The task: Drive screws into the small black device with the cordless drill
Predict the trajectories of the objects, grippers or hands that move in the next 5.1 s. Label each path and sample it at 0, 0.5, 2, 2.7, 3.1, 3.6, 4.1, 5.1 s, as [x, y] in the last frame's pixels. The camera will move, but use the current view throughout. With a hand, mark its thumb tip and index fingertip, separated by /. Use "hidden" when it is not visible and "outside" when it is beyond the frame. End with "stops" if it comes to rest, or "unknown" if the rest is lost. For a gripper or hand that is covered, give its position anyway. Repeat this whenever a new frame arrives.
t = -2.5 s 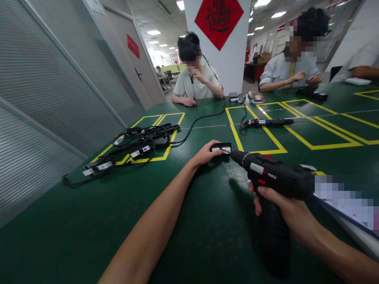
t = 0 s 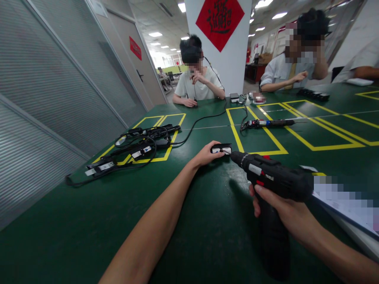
black cordless drill: [274, 188] [274, 188] [277, 196] [274, 193] stops
right hand: [258, 185]/[252, 193] [257, 185]/[252, 193] [259, 195]/[253, 198] [259, 192]/[253, 197] stops

